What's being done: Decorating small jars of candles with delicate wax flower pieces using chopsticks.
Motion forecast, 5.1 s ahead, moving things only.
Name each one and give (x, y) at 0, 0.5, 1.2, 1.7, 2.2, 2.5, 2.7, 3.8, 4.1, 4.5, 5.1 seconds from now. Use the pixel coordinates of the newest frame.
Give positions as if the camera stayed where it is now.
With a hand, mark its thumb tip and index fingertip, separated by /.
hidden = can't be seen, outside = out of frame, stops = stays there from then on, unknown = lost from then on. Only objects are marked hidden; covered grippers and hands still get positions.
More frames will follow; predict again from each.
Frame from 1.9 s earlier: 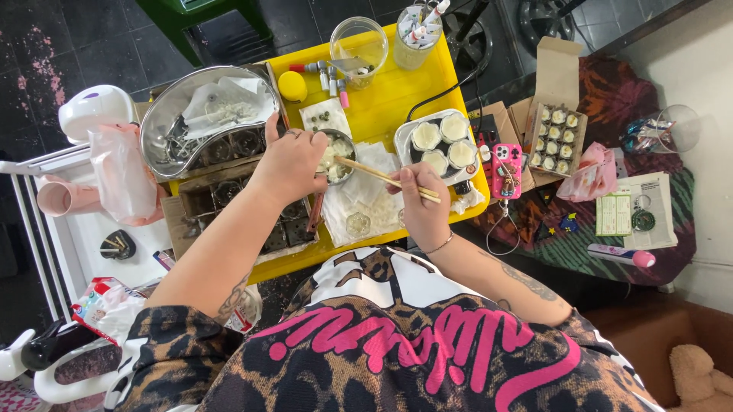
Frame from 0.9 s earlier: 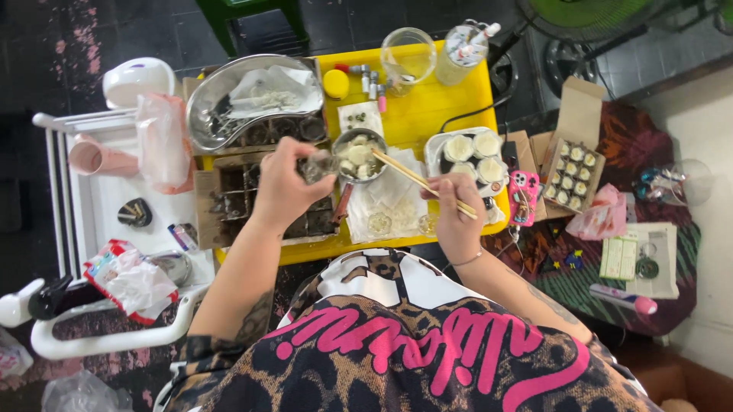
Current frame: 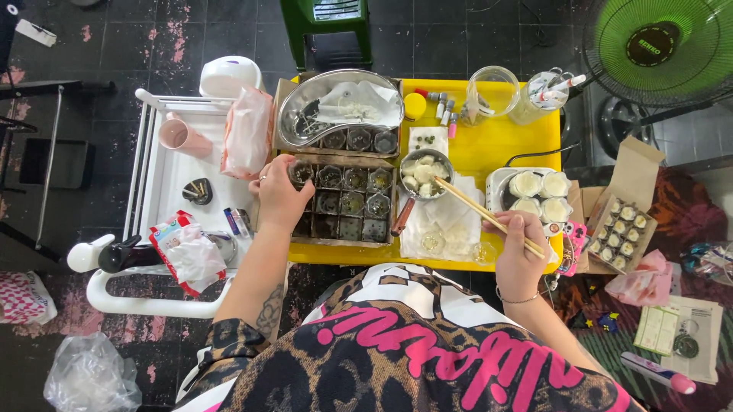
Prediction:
wooden chopsticks: (489, 216) (506, 210) (525, 225) (517, 231) (532, 251) (506, 256) (486, 257) (503, 244) (528, 252) (527, 252) (520, 224)
small clear glass jar: (433, 241) (433, 241) (425, 239) (423, 239) (440, 235) (445, 234) (446, 235) (445, 235) (453, 241) (450, 241) (409, 183)
left hand: (311, 183)/(292, 159) (334, 191)/(326, 172) (423, 255)/(419, 218) (425, 255)/(416, 230) (443, 249)/(436, 221) (447, 249)/(441, 222) (446, 248)/(440, 222) (449, 245)/(447, 218) (461, 253)/(457, 224) (461, 254)/(454, 222) (407, 198)/(408, 166)
right hand: (518, 217)/(501, 221) (539, 212)/(518, 214) (560, 232)/(534, 233) (550, 238)/(526, 241) (577, 253)/(550, 258) (516, 247)/(509, 254) (482, 260)/(485, 259) (504, 244)/(504, 243) (539, 244)/(530, 248) (541, 244)/(529, 249) (553, 227)/(532, 227)

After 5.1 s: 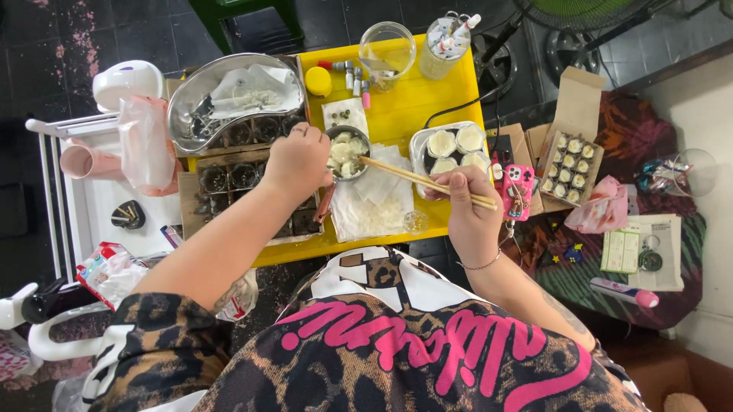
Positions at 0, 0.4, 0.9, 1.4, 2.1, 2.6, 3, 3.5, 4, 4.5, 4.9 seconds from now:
wooden chopsticks: (428, 182) (432, 186) (435, 191) (436, 194) (434, 194) (431, 189) (425, 189) (424, 193) (442, 182) (491, 231) (491, 234)
small clear glass jar: (329, 164) (335, 159) (341, 155) (342, 153) (337, 143) (278, 169) (223, 208) (223, 207) (220, 202) stops
left hand: (330, 180)/(321, 147) (324, 175)/(315, 142) (338, 166)/(326, 135) (338, 160)/(326, 133) (340, 165)/(327, 142) (297, 183)/(269, 158) (241, 213)/(211, 203) (268, 210)/(243, 198) (314, 216)/(306, 202) (413, 234)/(419, 205) (416, 231)/(417, 206)
right hand: (457, 178)/(441, 183) (460, 185)/(446, 189) (457, 189)/(446, 194) (455, 192)/(445, 198) (457, 193)/(446, 200) (462, 196)/(450, 199) (455, 190)/(445, 195) (456, 196)/(444, 200) (473, 187)/(459, 192) (527, 222)/(507, 233) (520, 223)/(501, 235)

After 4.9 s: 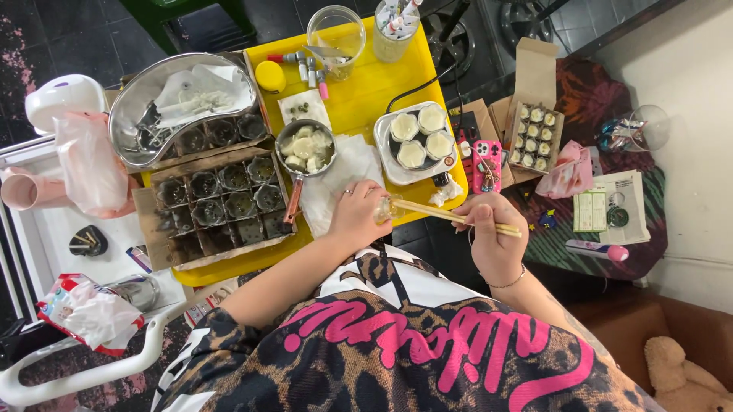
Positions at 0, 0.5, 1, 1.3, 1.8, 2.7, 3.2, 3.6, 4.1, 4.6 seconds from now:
wooden chopsticks: (456, 217) (459, 213) (423, 210) (412, 209) (426, 209) (439, 216) (445, 209) (421, 209) (435, 206) (425, 208)
small clear glass jar: (386, 209) (382, 199) (382, 199) (382, 199) (382, 199) (382, 199) (382, 199) (360, 200) (372, 201) (372, 201)
left hand: (387, 223)/(385, 198) (372, 232)/(348, 185) (376, 236)/(368, 211) (370, 230)/(363, 211) (369, 226)/(363, 209) (387, 216)/(377, 198) (387, 207)/(369, 188) (365, 212)/(350, 197) (384, 217)/(362, 195) (375, 213)/(365, 186)
right hand: (482, 204)/(467, 218) (482, 197)/(465, 210) (439, 196)/(431, 212) (432, 196)/(425, 211) (446, 195)/(439, 210) (453, 202)/(445, 213) (476, 190)/(462, 206) (454, 189)/(442, 205) (462, 190)/(451, 206) (458, 193)/(444, 208)

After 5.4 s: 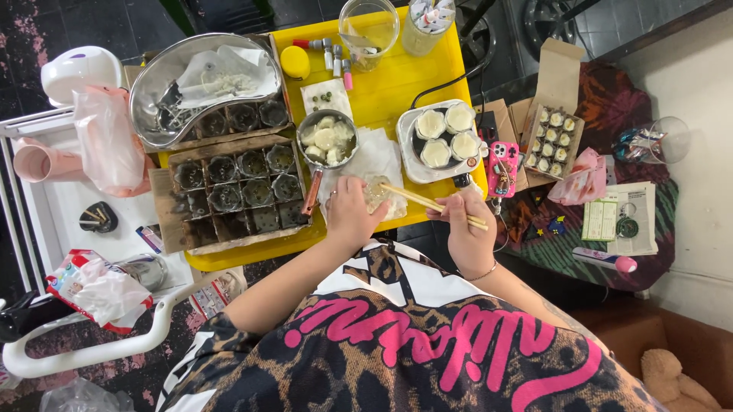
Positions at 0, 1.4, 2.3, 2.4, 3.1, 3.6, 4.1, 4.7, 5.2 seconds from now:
wooden chopsticks: (434, 206) (431, 208) (413, 214) (415, 203) (423, 201) (424, 203) (441, 202) (402, 191) (395, 178)
small clear glass jar: (376, 190) (379, 196) (376, 198) (375, 199) (374, 198) (379, 196) (377, 205) (334, 191) (320, 168)
left hand: (387, 206)/(363, 185) (352, 195)/(367, 204) (384, 212)/(368, 186) (385, 211)/(369, 187) (383, 211)/(369, 186) (386, 209)/(377, 181) (385, 216)/(374, 188) (344, 202)/(330, 175) (328, 180)/(308, 160)
right hand: (458, 197)/(446, 209) (447, 203)/(440, 215) (409, 213)/(414, 214) (410, 205)/(415, 208) (429, 195)/(426, 199) (432, 194)/(427, 202) (457, 191)/(448, 203) (427, 178)/(418, 194) (430, 167)/(415, 182)

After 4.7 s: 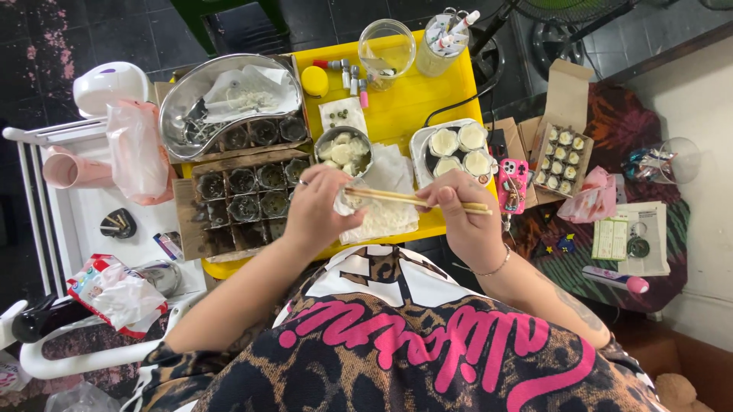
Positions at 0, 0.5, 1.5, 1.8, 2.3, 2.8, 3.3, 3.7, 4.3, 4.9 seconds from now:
wooden chopsticks: (418, 200) (411, 187) (390, 176) (396, 176) (398, 177) (389, 176) (392, 186) (421, 188) (420, 192) (396, 183)
small clear glass jar: (349, 199) (335, 177) (339, 156) (348, 151) (343, 154) (338, 156) (334, 162) (338, 158) (326, 147) (220, 206)
left hand: (358, 210)/(346, 183) (344, 188)/(325, 168) (332, 170)/(341, 134) (340, 149)/(348, 132) (350, 137)/(351, 130) (336, 159)/(345, 130) (336, 173)/(334, 142) (343, 165)/(333, 145) (334, 154)/(316, 144) (226, 218)/(194, 216)
right hand: (443, 188)/(432, 204) (445, 178)/(429, 192) (428, 171)/(416, 187) (437, 174)/(424, 189) (436, 175)/(425, 190) (431, 175)/(419, 189) (410, 192)/(404, 204) (444, 197)/(433, 204) (437, 190)/(430, 202) (421, 177)/(412, 191)

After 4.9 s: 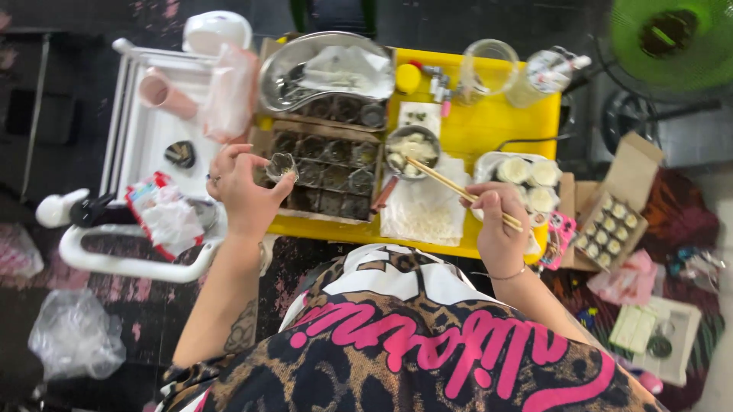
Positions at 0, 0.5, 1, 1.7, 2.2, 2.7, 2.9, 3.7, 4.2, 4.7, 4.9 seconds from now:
wooden chopsticks: (464, 193) (464, 203) (472, 205) (478, 204) (484, 195) (481, 193) (476, 195) (464, 179) (466, 211) (492, 190) (489, 191)
left hand: (291, 178)/(264, 168) (290, 186)/(264, 173) (285, 188)/(263, 172) (378, 197)/(374, 181) (415, 197)/(417, 186) (424, 217)/(430, 208) (426, 216)/(432, 198) (419, 212)/(415, 196) stops
right hand: (491, 195)/(476, 206) (492, 203)/(475, 215) (499, 207)/(480, 216) (489, 211)/(478, 215) (491, 202)/(486, 210) (482, 195)/(484, 204) (481, 197)/(478, 205) (484, 174)/(473, 185) (465, 232)/(468, 228) (527, 197)/(507, 204) (521, 199)/(502, 205)

